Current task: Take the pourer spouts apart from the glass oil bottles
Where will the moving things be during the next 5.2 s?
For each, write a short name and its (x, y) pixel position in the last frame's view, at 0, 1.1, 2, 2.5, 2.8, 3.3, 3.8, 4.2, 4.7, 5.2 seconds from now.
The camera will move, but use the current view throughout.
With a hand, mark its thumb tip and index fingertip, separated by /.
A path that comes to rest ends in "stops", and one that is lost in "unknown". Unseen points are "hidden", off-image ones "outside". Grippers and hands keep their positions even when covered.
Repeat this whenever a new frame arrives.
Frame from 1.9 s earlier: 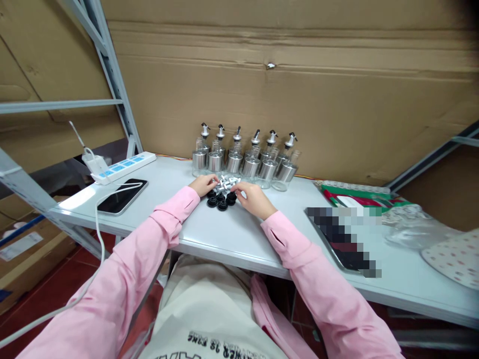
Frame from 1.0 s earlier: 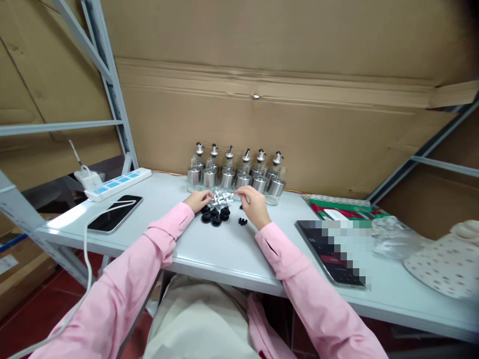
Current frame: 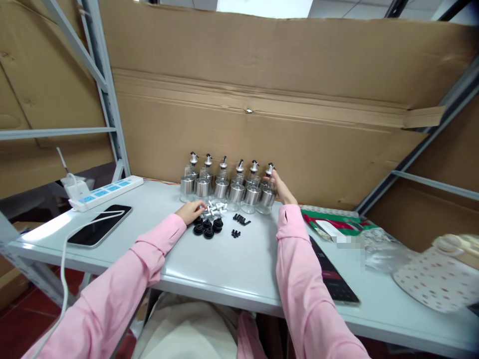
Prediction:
glass oil bottle with steel sleeve: (266, 186) (284, 201) (257, 213) (255, 213) (256, 214) (258, 216) (262, 213) (265, 209) (264, 201) (264, 190)
silver and black pourer spout: (269, 171) (293, 180) (269, 187) (267, 187) (269, 187) (274, 187) (285, 190) (279, 194) (272, 194) (277, 198)
black spout lever: (272, 167) (296, 175) (271, 182) (269, 182) (271, 184) (276, 183) (286, 185) (280, 188) (272, 193) (278, 196)
right hand: (274, 169)/(264, 175) (282, 183)/(285, 183) (265, 186)/(265, 190) (263, 187)/(262, 187) (263, 188)/(263, 186) (269, 185)/(268, 186) (282, 187)/(285, 182) (273, 193)/(279, 185) (271, 194)/(271, 189) (271, 194)/(272, 191)

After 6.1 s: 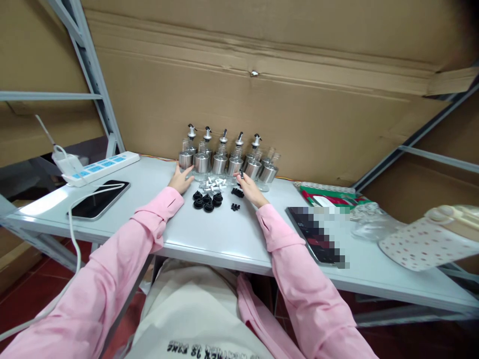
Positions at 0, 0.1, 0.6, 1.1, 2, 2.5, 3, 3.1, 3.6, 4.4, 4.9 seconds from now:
silver and black pourer spout: (240, 177) (240, 177) (243, 177) (227, 184) (224, 191) (222, 191) (216, 189) (217, 189) (217, 190) (211, 186) (212, 187)
black spout lever: (242, 174) (242, 174) (236, 177) (230, 180) (227, 184) (225, 186) (216, 183) (218, 183) (234, 174) (248, 192) (248, 196)
left hand: (193, 177)/(193, 166) (193, 178)/(193, 167) (207, 177)/(209, 162) (229, 193)/(221, 186) (230, 200)/(222, 201) (225, 198)/(218, 198) (223, 194)/(215, 198) (223, 195)/(215, 198) (226, 192)/(219, 194) (221, 187)/(213, 189) (222, 188)/(213, 190)
right hand: (237, 176)/(233, 176) (237, 176)/(233, 176) (241, 176)/(240, 168) (222, 179)/(224, 179) (217, 187)/(228, 190) (216, 194)/(226, 187) (213, 195)/(216, 179) (214, 192)/(214, 178) (229, 174)/(228, 181) (247, 196)/(247, 192) (252, 196)/(248, 195)

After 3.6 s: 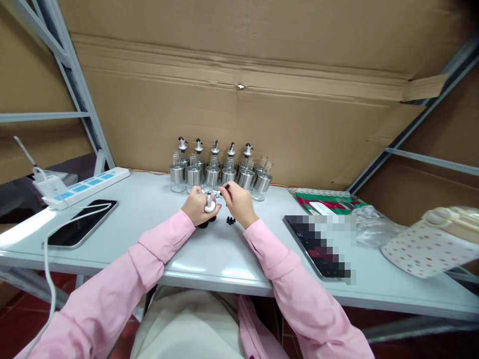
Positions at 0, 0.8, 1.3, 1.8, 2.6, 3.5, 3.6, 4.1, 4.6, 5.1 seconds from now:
black spout lever: (226, 186) (243, 203) (243, 207) (244, 207) (239, 208) hidden hidden hidden hidden hidden
right hand: (221, 188)/(221, 194) (243, 207)/(242, 202) (247, 207)/(243, 206) (248, 207)/(244, 207) (240, 201)/(237, 207) (229, 202)/(229, 205) (226, 202)/(227, 202) (225, 204)/(224, 206) (229, 205)/(230, 205) (231, 205)/(230, 206)

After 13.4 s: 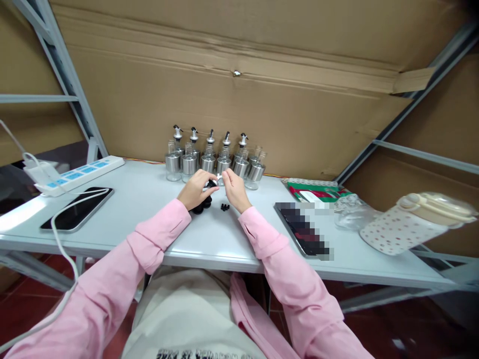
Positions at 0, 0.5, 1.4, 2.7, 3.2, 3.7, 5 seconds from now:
silver and black pourer spout: (216, 182) (202, 178) (206, 183) (215, 179) (221, 181) (214, 177) (208, 175)
small black spout cap: hidden (224, 183) (226, 204) hidden hidden hidden hidden
left hand: (218, 187)/(217, 183) (209, 179)/(205, 178) (212, 184)/(210, 183) (213, 182)/(210, 180) (216, 183)/(212, 184) (206, 171)/(202, 183) (203, 166)/(195, 182)
right hand: (224, 172)/(226, 183) (222, 185)/(222, 186) (227, 202)/(227, 205) (217, 175)/(215, 184) (221, 172)/(226, 186) (217, 171)/(217, 185) (215, 178)/(206, 174)

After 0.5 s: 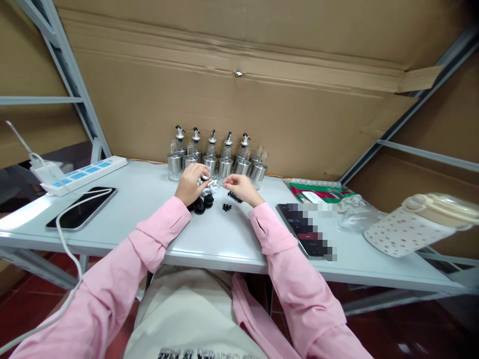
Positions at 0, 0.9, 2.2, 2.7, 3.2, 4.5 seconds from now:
silver and black pourer spout: (204, 178) (208, 183) (217, 179) (223, 181) (215, 177) (209, 175)
small black spout cap: (225, 183) (228, 204) hidden hidden hidden hidden
left hand: (211, 179)/(207, 178) (214, 184)/(212, 183) (215, 182)/(212, 180) (218, 183)/(214, 184) (208, 171)/(203, 184) (204, 166)/(197, 182)
right hand: (223, 185)/(224, 186) (229, 202)/(229, 206) (219, 176)/(217, 184) (223, 172)/(228, 186) (219, 171)/(219, 185) (217, 178)/(208, 174)

